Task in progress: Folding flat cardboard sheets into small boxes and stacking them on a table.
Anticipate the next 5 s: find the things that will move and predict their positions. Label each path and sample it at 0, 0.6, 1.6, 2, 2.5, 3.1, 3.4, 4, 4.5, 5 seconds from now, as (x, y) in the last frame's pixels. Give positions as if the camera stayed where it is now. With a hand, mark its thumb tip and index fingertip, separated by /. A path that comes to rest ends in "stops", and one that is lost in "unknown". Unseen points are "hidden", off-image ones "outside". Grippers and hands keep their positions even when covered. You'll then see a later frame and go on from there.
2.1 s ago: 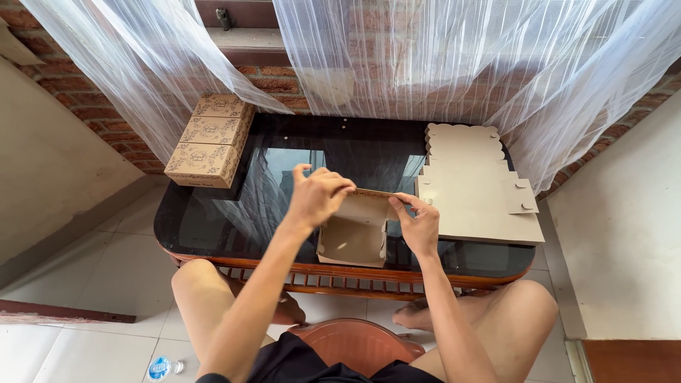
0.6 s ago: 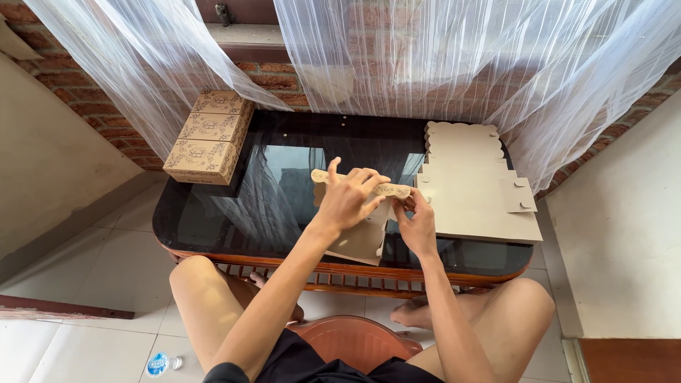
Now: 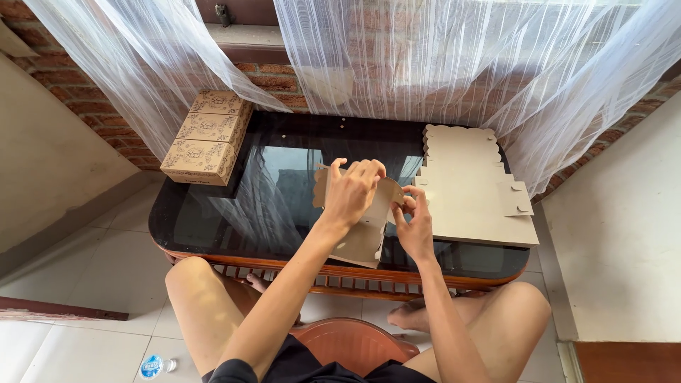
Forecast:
left hand: (376, 178)/(383, 174) (388, 183)/(389, 174) (392, 199)/(386, 200) (397, 201)/(383, 202) (392, 199)/(390, 198) (390, 196)/(387, 200) (392, 197)/(389, 202) stops

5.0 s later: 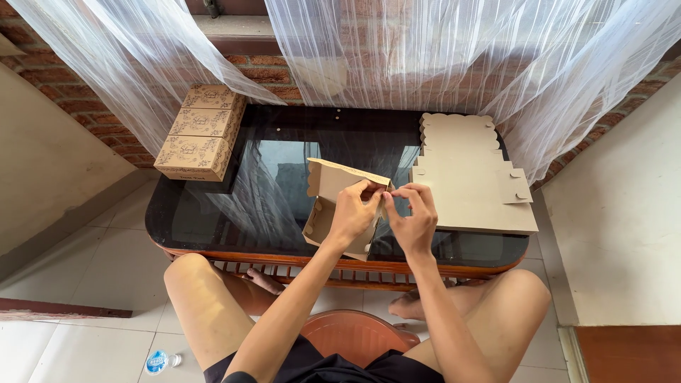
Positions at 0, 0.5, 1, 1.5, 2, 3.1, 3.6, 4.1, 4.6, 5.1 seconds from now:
left hand: (385, 190)/(387, 190) (385, 192)/(384, 195) (384, 191)/(386, 191) (378, 201)/(388, 194) (316, 181)/(300, 167) (308, 179)/(317, 176) (304, 179)/(312, 174) (313, 183)/(317, 179) stops
right hand: (386, 194)/(393, 196) (393, 196)/(394, 203) (389, 193)/(392, 198) (393, 193)/(401, 190) (390, 193)/(396, 190) (299, 177)/(305, 186) (318, 185)/(319, 186) (315, 186)/(315, 184) (314, 188)/(314, 187) (312, 190)/(312, 188)

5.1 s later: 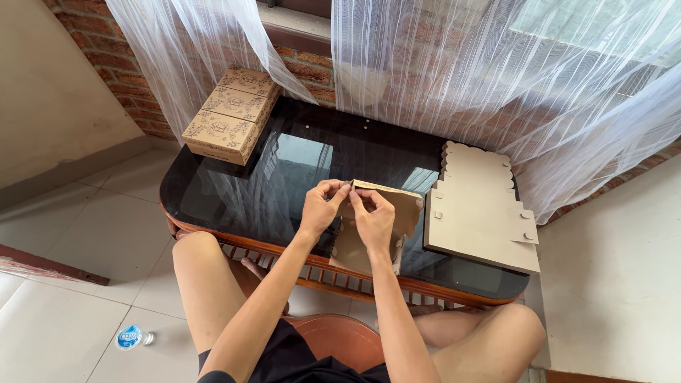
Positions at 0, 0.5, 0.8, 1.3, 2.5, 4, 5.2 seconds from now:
left hand: (349, 186)/(350, 188) (349, 188)/(351, 186) (356, 189)/(352, 184) (354, 194)/(351, 193) (344, 209)/(351, 198) (342, 254)/(341, 220) (341, 253)/(336, 225)
right hand: (350, 193)/(349, 191) (357, 193)/(352, 190) (356, 193)/(354, 192) (362, 197)/(354, 189) (413, 224)/(411, 218) (396, 259)/(397, 230) (394, 262)/(390, 239)

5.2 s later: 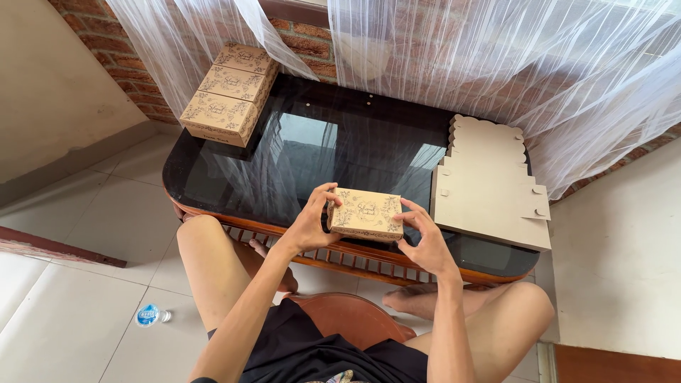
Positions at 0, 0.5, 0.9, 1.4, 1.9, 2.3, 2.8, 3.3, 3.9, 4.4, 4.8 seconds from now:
brown floral-print cardboard box: (366, 214) (365, 214) (365, 212) (366, 213) (366, 215) (365, 213) (318, 203) (211, 167) (206, 152) stops
left hand: (343, 234)/(338, 206) (351, 230)/(341, 203) (349, 223)/(365, 197) (343, 221)/(358, 197) (342, 219)/(334, 190) (350, 228)/(333, 192) (305, 213)/(283, 187) (196, 168)/(171, 152) (207, 154)/(182, 146) (258, 162)/(251, 157) (332, 203)/(319, 221)
right hand: (398, 242)/(393, 219) (380, 229)/(392, 219) (380, 231)/(367, 198) (384, 231)/(380, 197) (382, 228)/(399, 194) (366, 231)/(399, 191) (319, 224)/(352, 186) (217, 184)/(244, 149) (254, 195)/(253, 165) (427, 220)/(443, 199) (452, 226)/(458, 210)

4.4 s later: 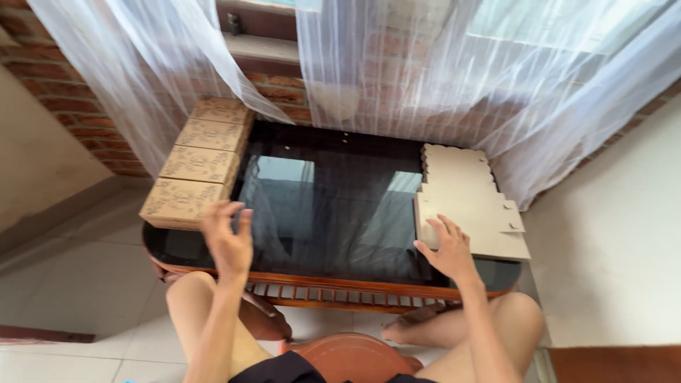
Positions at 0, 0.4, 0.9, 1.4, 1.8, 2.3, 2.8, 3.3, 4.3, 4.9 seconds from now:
flat scalloped cardboard sheet: (466, 202) (464, 200) (466, 201) (468, 199) (467, 200) (473, 196) (473, 199) (450, 194) (347, 208) (344, 207)
left hand: (246, 209)/(239, 204) (323, 239)/(311, 259) (294, 230)/(301, 241) (295, 230)/(302, 244) (296, 231)/(302, 246) (297, 232)/(302, 249) (296, 232)/(301, 250) (297, 231)/(301, 250) (308, 246)/(309, 220) (309, 250)/(309, 225)
right hand: (415, 243)/(427, 222) (439, 247)/(442, 230) (452, 239)/(455, 247) (476, 234)/(476, 232) (465, 238)/(461, 227) (492, 235)/(510, 229) (459, 239)/(472, 229) (455, 239)/(453, 244) (330, 266)/(339, 240) (352, 241)/(374, 216)

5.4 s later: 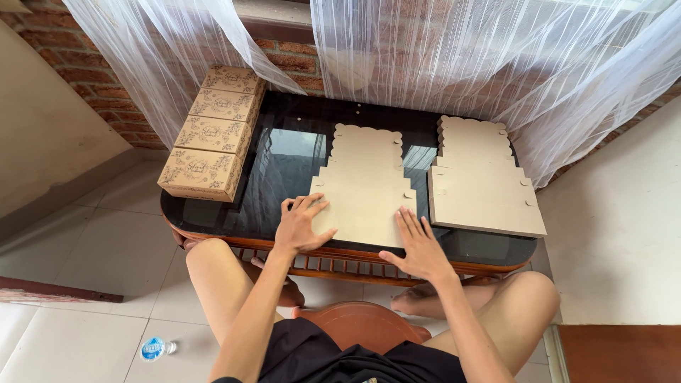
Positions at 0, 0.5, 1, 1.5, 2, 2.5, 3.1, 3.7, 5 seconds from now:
left hand: (333, 231)/(328, 205) (338, 241)/(330, 210) (339, 248)/(332, 213) (337, 242)/(328, 219) (328, 213)/(324, 211) (324, 213)/(315, 195) (323, 211)/(322, 206) (323, 212)/(321, 206) (414, 245)/(399, 213)
right hand: (378, 254)/(396, 215) (385, 252)/(397, 217) (387, 252)/(397, 221) (387, 257)/(397, 225) (407, 223)/(414, 211) (405, 221)/(421, 199) (330, 234)/(341, 211) (384, 233)/(400, 211) (388, 243)/(398, 214)

